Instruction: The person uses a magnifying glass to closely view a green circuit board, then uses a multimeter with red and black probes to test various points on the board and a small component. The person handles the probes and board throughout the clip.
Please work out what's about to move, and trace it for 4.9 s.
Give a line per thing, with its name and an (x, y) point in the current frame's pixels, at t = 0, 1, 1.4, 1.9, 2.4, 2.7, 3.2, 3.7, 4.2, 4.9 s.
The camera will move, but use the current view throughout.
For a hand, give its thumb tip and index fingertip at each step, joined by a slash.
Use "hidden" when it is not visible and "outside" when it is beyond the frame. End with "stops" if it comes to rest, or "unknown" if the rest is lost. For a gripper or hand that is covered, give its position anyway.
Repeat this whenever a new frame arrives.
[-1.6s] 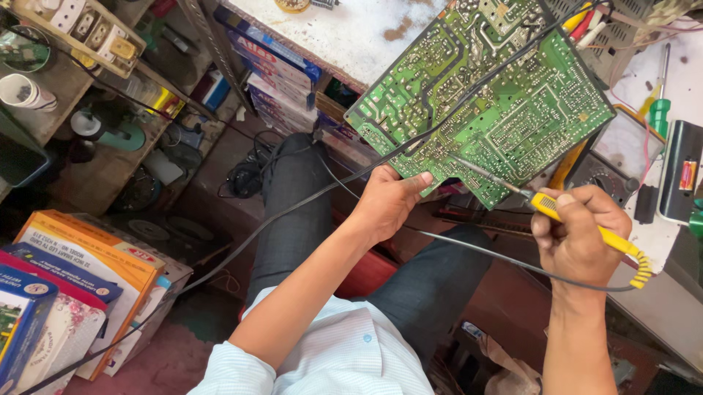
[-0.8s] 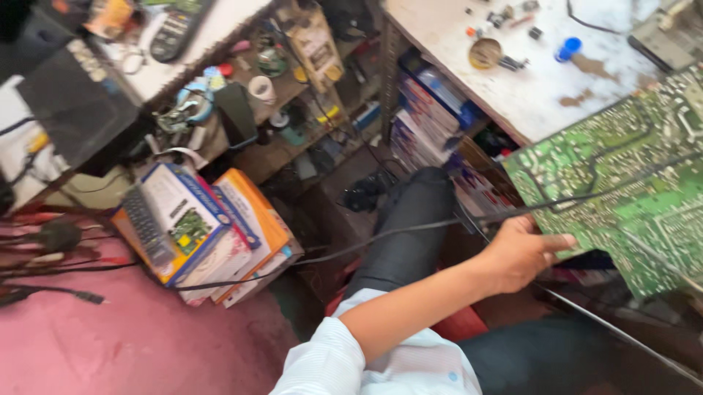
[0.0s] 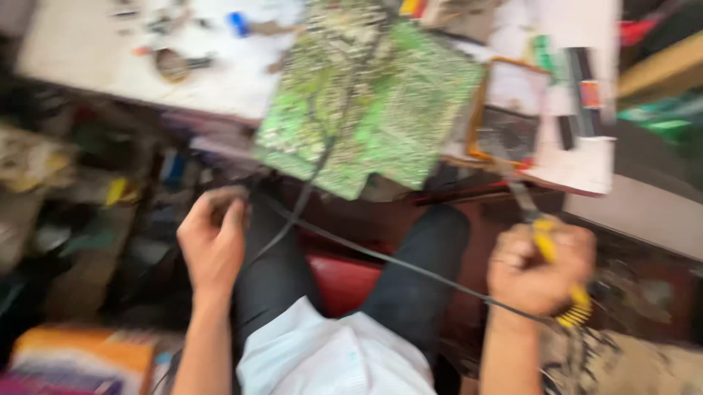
yellow soldering iron: (545, 239) (548, 249) (536, 237) (503, 196) (472, 173) (462, 165) (461, 156) (457, 152) (461, 156) (441, 225)
black magnifying glass: hidden hidden (188, 207) (367, 191) (374, 191) (371, 190) (372, 191) stops
left hand: (236, 199)/(241, 191) (289, 109)/(284, 85) (241, 243)/(213, 223) (368, 241)/(364, 234) (375, 242)/(363, 236) (371, 243)/(365, 231) (370, 245)/(362, 238) stops
right hand: (569, 237)/(555, 246) (570, 253)/(551, 258) (553, 239)/(532, 238) (516, 197)/(508, 199) (484, 166)/(476, 177) (473, 156)/(466, 168) (470, 146)/(464, 159) (466, 138)/(459, 152) (469, 145)/(465, 158) (447, 217)/(450, 213)

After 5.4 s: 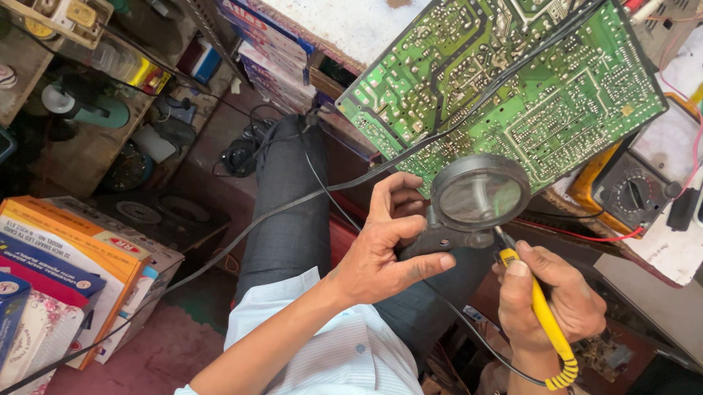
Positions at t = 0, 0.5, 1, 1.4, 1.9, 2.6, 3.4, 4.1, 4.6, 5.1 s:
yellow soldering iron: (513, 262) (493, 265) (492, 265) (494, 262) (494, 262) (496, 259) (505, 264) (504, 265) (510, 273) (521, 278)
black magnifying glass: (470, 208) (471, 210) (471, 208) (472, 210) (472, 209) (471, 207) (472, 208) (473, 213) (469, 213) (455, 220)
left hand: (447, 268)/(423, 253) (449, 270)/(428, 253) (449, 268)/(431, 250) (448, 269)/(430, 250) (449, 268)/(428, 251) (447, 267)/(430, 251) (449, 268)/(426, 252) (449, 273)/(426, 255) (445, 273)/(434, 252) (436, 277)/(442, 246)
right hand: (523, 258)/(526, 252) (500, 259)/(508, 249) (499, 260)/(510, 255) (502, 260)/(513, 254) (502, 260)/(513, 250) (503, 259)/(513, 252) (518, 261)/(520, 258) (515, 262)/(517, 259) (522, 271)/(522, 265) (539, 279)/(532, 273)

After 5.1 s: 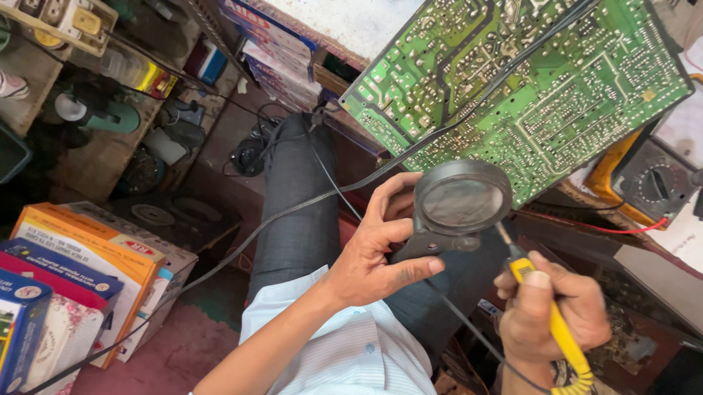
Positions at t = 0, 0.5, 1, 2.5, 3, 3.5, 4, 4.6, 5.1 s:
yellow soldering iron: (525, 272) (540, 254) stops
right hand: (543, 273)/(536, 267) (561, 255)/(544, 256) (557, 247)/(540, 252) (550, 242)/(534, 246) (551, 243)/(535, 249) (551, 244)/(534, 248) (552, 244)/(534, 249) (553, 245)/(536, 248) (558, 243)/(540, 246)

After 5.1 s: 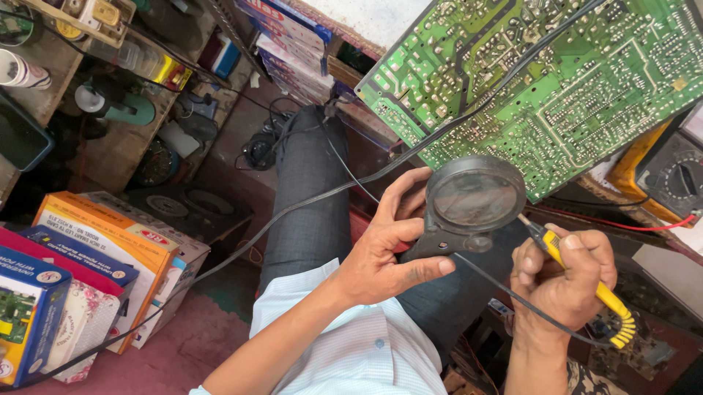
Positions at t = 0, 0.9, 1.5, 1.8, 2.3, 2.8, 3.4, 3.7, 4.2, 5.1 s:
yellow soldering iron: (555, 246) (555, 231) (549, 230) (546, 231) (542, 232) (545, 236) (560, 252) (562, 207) outside outside
black magnifying glass: (466, 211) (463, 207) (461, 202) (464, 199) (473, 199) (465, 208) (463, 212) (428, 199) (80, 93) (341, 15)
left hand: (446, 274)/(454, 243) (442, 271)/(454, 238) (443, 268)/(452, 234) (444, 264)/(447, 239) (450, 263)/(432, 246) (446, 269)/(452, 239) (443, 272)/(451, 241) (398, 254)/(407, 228) (130, 133)/(133, 122) (315, 65)/(306, 63)
right hand: (573, 240)/(555, 243) (575, 226)/(560, 236) (570, 226)/(554, 233) (565, 225)/(551, 233) (561, 227)/(545, 232) (564, 232)/(549, 238) (582, 249)/(561, 253) (582, 201)/(570, 202) outside (454, 252)/(451, 242)

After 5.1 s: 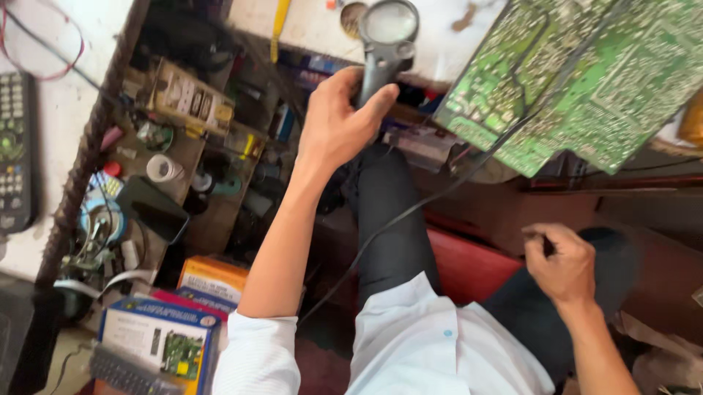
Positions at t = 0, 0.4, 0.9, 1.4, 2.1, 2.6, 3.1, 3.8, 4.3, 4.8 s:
black magnifying glass: (386, 46) (404, 40) (430, 32) (457, 23) stops
black power cord with plug: hidden hidden (337, 153) (300, 155) (268, 196) (345, 118) (303, 195) (294, 203) (270, 176) (241, 112)
right hand: (529, 229)/(525, 221) (496, 228)/(493, 215) (447, 236)/(444, 233) (346, 223)/(349, 185) (304, 127)/(295, 138) (288, 149)/(288, 158) (284, 206)/(290, 204) (318, 223)/(317, 220) (328, 229)/(322, 198) (372, 222)/(367, 206)

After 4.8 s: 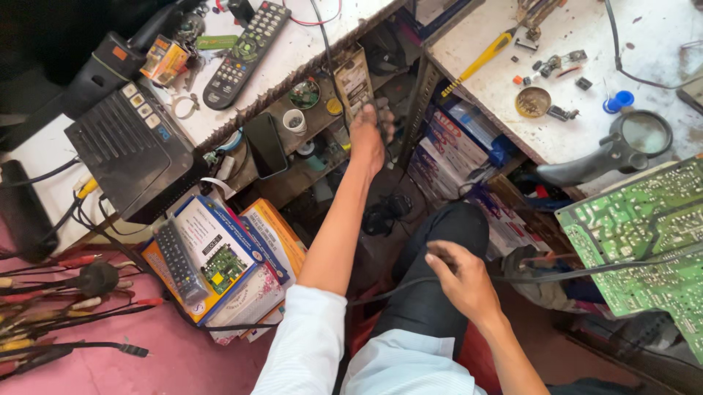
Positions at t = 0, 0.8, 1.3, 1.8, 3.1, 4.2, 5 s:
black power cord with plug: (379, 118) (376, 100) hidden hidden (414, 120) stops
long black cable: (516, 279) (516, 279) (516, 279) (516, 279) (516, 279) (534, 235) (530, 233)
black multimeter probe: hidden hidden hidden hidden (528, 295) (566, 291) (566, 270)
left hand: (369, 105)/(383, 104) (363, 91)/(380, 91) (353, 77)/(360, 79) (449, 209)/(438, 221) (507, 324)/(518, 324) (543, 241)/(547, 231) (552, 257)/(559, 248)
right hand: (430, 258)/(432, 244) (445, 282)/(444, 270) (459, 300)/(461, 287) (645, 378)/(644, 377) outside (569, 281)/(554, 273) (563, 264)/(546, 268)

